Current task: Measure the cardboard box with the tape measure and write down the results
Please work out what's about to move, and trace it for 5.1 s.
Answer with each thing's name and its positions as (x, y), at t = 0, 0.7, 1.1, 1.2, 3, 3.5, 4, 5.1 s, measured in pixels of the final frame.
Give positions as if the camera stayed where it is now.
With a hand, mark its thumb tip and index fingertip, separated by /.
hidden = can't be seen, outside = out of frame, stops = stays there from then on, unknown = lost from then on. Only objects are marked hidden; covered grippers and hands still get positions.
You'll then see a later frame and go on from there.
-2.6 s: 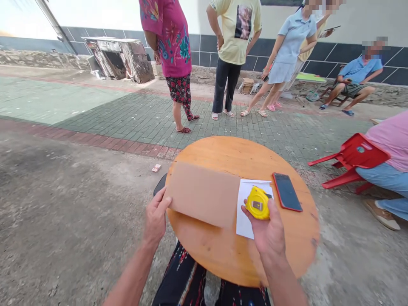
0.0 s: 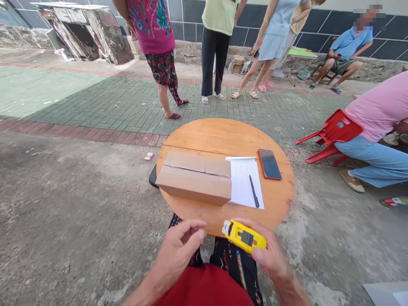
yellow tape measure: (246, 237) (232, 249) (250, 173) (248, 169) hidden hidden (195, 235) (217, 246)
left hand: (204, 234)/(204, 230) (187, 227)/(183, 232) (157, 159)/(152, 167) (161, 157)/(155, 164) (181, 147)/(181, 153) (200, 155)/(191, 158) (201, 155)/(193, 161) (196, 170)/(201, 153)
right hand: (255, 253)/(235, 223) (226, 266)/(221, 233) (242, 179)/(246, 168) (241, 174)/(244, 164) unknown

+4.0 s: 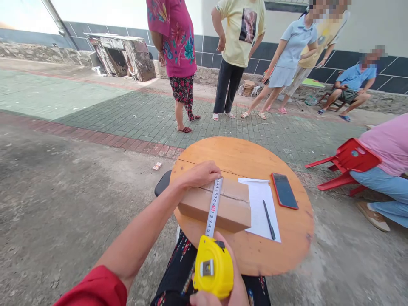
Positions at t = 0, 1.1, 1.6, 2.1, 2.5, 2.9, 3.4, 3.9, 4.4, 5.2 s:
brown cardboard box: (215, 205) (215, 205) (217, 175) (210, 184) stops
yellow tape measure: (214, 267) (240, 286) (241, 267) (241, 252) (219, 208) (215, 206) (214, 226) stops
left hand: (220, 176)/(212, 181) (220, 195)/(224, 176) (219, 158)/(222, 160) (209, 159)/(213, 158) (205, 181)/(218, 178) (203, 181)/(216, 182) (203, 182)/(215, 185) (203, 182)/(216, 185) (198, 189)/(206, 187) (209, 197)/(202, 215)
right hand: (199, 289)/(216, 237) outside/(232, 247) unknown

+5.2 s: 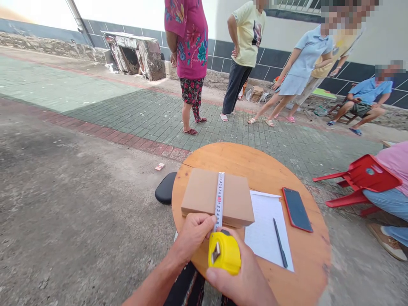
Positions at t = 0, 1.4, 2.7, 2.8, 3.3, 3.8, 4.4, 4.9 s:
yellow tape measure: (224, 252) (242, 300) (222, 190) stops
black pen: (280, 243) (280, 243) (280, 243) (280, 243) (279, 234) (345, 287) (336, 292) (308, 273)
left hand: (218, 215)/(208, 235) (221, 262)/(222, 245) (207, 260)/(212, 255) (209, 257)/(214, 253) (260, 260)/(260, 238) (249, 252)/(240, 224) (276, 300)/(289, 292) (273, 287)/(279, 269)
right hand: (212, 274)/(208, 236) outside/(237, 269) (245, 207)/(244, 189) (272, 213)/(270, 205) (285, 243)/(283, 249) (345, 294)/(333, 274) (324, 280)/(314, 267) (292, 259)/(287, 256)

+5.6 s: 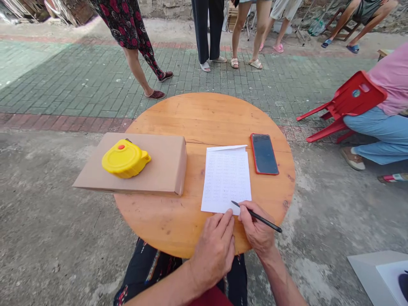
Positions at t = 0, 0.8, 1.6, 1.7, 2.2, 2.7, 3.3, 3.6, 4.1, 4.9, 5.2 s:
black pen: (257, 217) (256, 217) (257, 217) (258, 217) (263, 219) (260, 217) (259, 217) (259, 217) (264, 218) (262, 217) (267, 217)
right hand: (243, 206)/(238, 207) (242, 207)/(238, 209) (244, 206)/(239, 207) (244, 207)/(239, 208) (246, 208)/(242, 208) (245, 207)/(241, 207) (245, 207)/(241, 207) (244, 206)/(240, 207) (248, 207)/(244, 207) (247, 207)/(243, 207) (251, 206)/(247, 206)

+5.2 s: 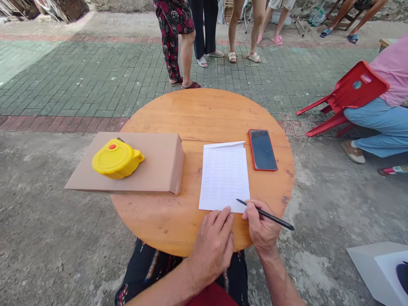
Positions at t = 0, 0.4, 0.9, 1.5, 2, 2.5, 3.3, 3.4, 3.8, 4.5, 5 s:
brown cardboard box: (129, 163) (129, 163) (129, 163) (129, 163) (129, 163) (129, 163) (129, 175) (132, 178) (151, 183) (137, 192) (112, 209)
yellow tape measure: (117, 158) (117, 158) (117, 158) (117, 158) (117, 158) (117, 158) (194, 165) (197, 172) (213, 183) (211, 189) outside
black pen: (265, 214) (261, 213) (263, 213) (261, 216) (238, 198) stops
left hand: (227, 233)/(235, 216) (227, 233)/(235, 216) (227, 233)/(235, 216) (228, 233)/(235, 217) (228, 235)/(236, 222) (229, 244)/(232, 239) (73, 195)/(90, 174) (77, 200)/(92, 178) (128, 209)/(122, 193) (127, 211)/(121, 192) (125, 303)/(157, 257)
right hand: (249, 203)/(246, 203) (247, 203)/(243, 203) (248, 203)/(244, 204) (253, 206)/(251, 195) (263, 206)/(250, 192) unknown

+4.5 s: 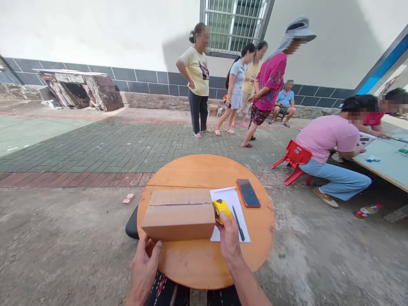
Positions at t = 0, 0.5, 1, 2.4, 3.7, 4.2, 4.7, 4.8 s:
yellow tape measure: (221, 212) (224, 265) outside (226, 190) (228, 194) (198, 257) (183, 268) (182, 271)
left hand: (161, 238)/(153, 227) (188, 271)/(192, 264) (193, 293)/(189, 305) (148, 195)/(145, 203) (156, 193)/(149, 201) (176, 177)/(175, 182) (186, 188)/(180, 193) (186, 189)/(179, 193)
right hand: (221, 211)/(220, 204) (240, 279)/(219, 252) outside/(208, 281) (220, 195)/(223, 187) (224, 198)/(226, 193) (184, 273)/(203, 226) (161, 300)/(184, 242) (162, 302)/(185, 244)

